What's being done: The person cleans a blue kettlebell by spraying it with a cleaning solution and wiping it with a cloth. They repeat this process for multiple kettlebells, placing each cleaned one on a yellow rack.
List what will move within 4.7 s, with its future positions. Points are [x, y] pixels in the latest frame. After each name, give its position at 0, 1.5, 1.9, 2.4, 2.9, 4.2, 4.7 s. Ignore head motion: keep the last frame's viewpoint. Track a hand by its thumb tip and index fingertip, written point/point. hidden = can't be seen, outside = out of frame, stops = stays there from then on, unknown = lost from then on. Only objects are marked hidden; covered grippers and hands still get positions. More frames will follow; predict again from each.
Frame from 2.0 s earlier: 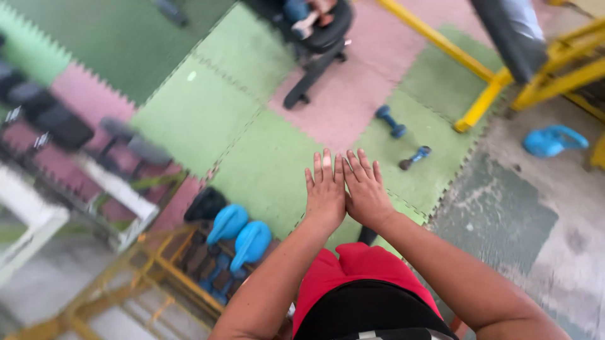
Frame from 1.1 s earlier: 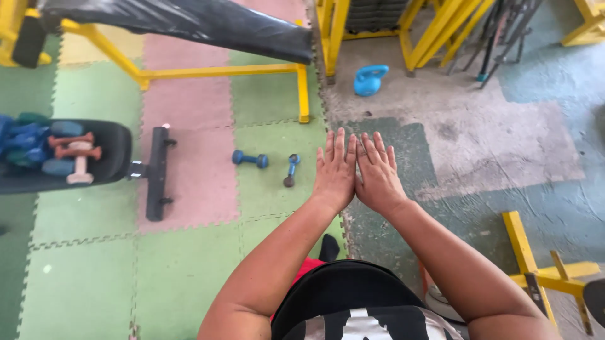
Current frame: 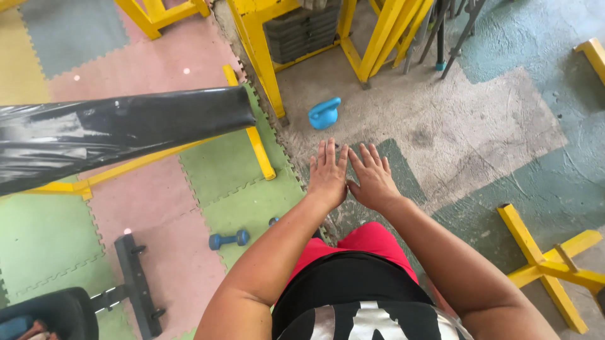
blue kettlebell: [323, 115] [323, 115] [315, 112] [332, 119] [329, 88] outside outside
left hand: [344, 178]/[344, 143] [317, 113]/[302, 98] [307, 109]/[306, 106] [324, 123]/[322, 114] [316, 86]/[314, 69] outside outside
right hand: [350, 183]/[352, 148] [326, 106]/[323, 88] [323, 104]/[318, 101] [343, 106]/[338, 103] [347, 69]/[341, 57] outside outside

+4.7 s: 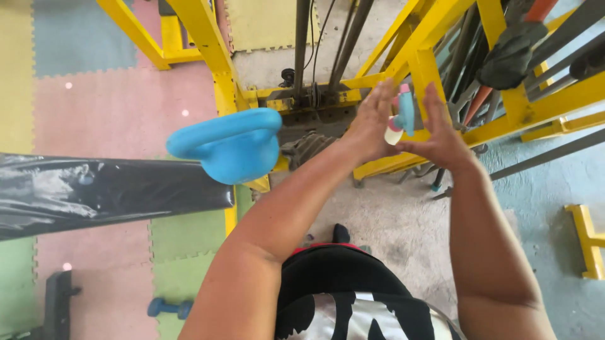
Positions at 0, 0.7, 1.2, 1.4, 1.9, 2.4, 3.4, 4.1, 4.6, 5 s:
white spray bottle with blue and pink trigger: [400, 121] [350, 165] [286, 205] [289, 196] [291, 180] [325, 164] [410, 129] stops
gray-brown striped cloth: [308, 149] [308, 149] [308, 149] [308, 149] [308, 149] [308, 149] [308, 149] [314, 164] [250, 152] [251, 157]
left hand: [404, 146]/[392, 78] [372, 178]/[316, 140] [306, 207]/[252, 179] [307, 201]/[254, 169] [313, 194]/[276, 162] [345, 181]/[310, 156] [401, 165]/[370, 127] [301, 158]/[293, 147] [205, 150]/[188, 131] [215, 147]/[209, 133]
right hand: [398, 147]/[434, 84] [340, 156]/[330, 132] [259, 176]/[260, 167] [268, 161]/[269, 155] [266, 148]/[267, 139] [307, 168]/[316, 132] [419, 146]/[444, 115] [320, 172]/[322, 148] [236, 188]/[225, 176] [224, 137]/[215, 124]

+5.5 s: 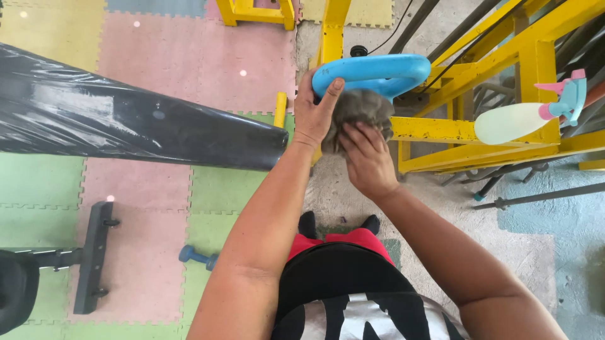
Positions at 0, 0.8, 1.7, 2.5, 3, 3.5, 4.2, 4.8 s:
blue kettlebell: [364, 85] [359, 82] [361, 79] [363, 82] [357, 74] [358, 82] [355, 90] [347, 103]
gray-brown striped cloth: [359, 113] [354, 70] [364, 86] [341, 94] [352, 95] [389, 91] [424, 78] [317, 65]
left hand: [340, 82]/[325, 68] [340, 77]/[327, 65] [337, 79]/[324, 60] [329, 70]/[324, 60] [327, 70]/[323, 67] [336, 63]/[331, 59] [335, 74]/[331, 60] [330, 85]/[319, 56]
right hand: [353, 155]/[344, 133] [345, 96]/[346, 71] [349, 113]/[343, 90] [321, 129]/[318, 108] [362, 131]/[353, 108] [377, 120]/[385, 92] [408, 121]/[427, 84] [350, 84]/[326, 50]

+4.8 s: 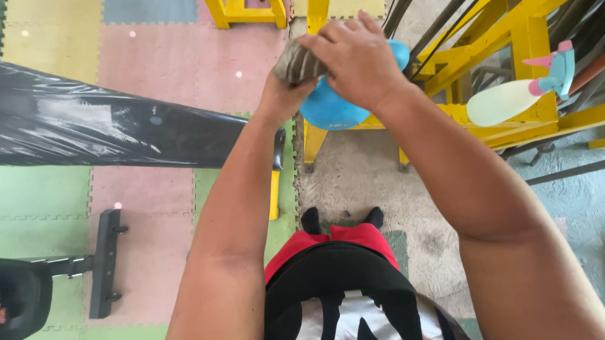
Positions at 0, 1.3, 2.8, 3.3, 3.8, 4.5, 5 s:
blue kettlebell: [334, 96] [338, 88] [334, 82] [340, 67] [327, 69] [324, 91] [333, 83]
gray-brown striped cloth: [302, 62] [387, 70] [364, 108] [348, 82] [333, 89] [319, 53] [387, 70]
left hand: [315, 80]/[302, 52] [303, 22]/[300, 37] [297, 16]/[297, 31] [317, 23]/[308, 31] [312, 22]/[304, 33] [278, 16]/[289, 41] [339, 65]/[270, 63]
right hand: [330, 76]/[304, 44] [408, 41]/[396, 38] [372, 104]/[373, 100] [312, 88]/[315, 59] [342, 122]/[330, 99] [338, 73]/[335, 45] [376, 77]/[388, 39]

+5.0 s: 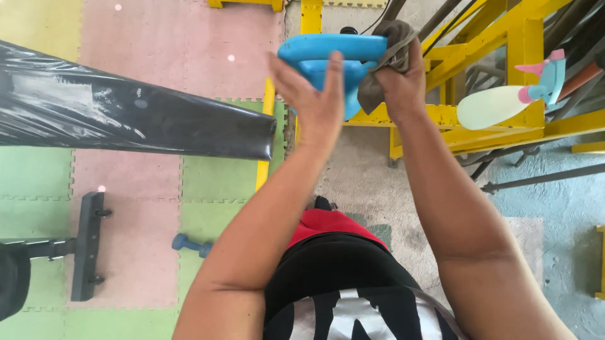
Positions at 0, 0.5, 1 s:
blue kettlebell: [331, 72] [321, 86] [348, 49]
gray-brown striped cloth: [388, 61] [367, 109] [338, 128]
left hand: [337, 52]/[265, 46] [342, 39]/[324, 26] [349, 48]/[332, 26]
right hand: [376, 68]/[390, 29] [364, 122]/[359, 93] [332, 105]/[330, 79]

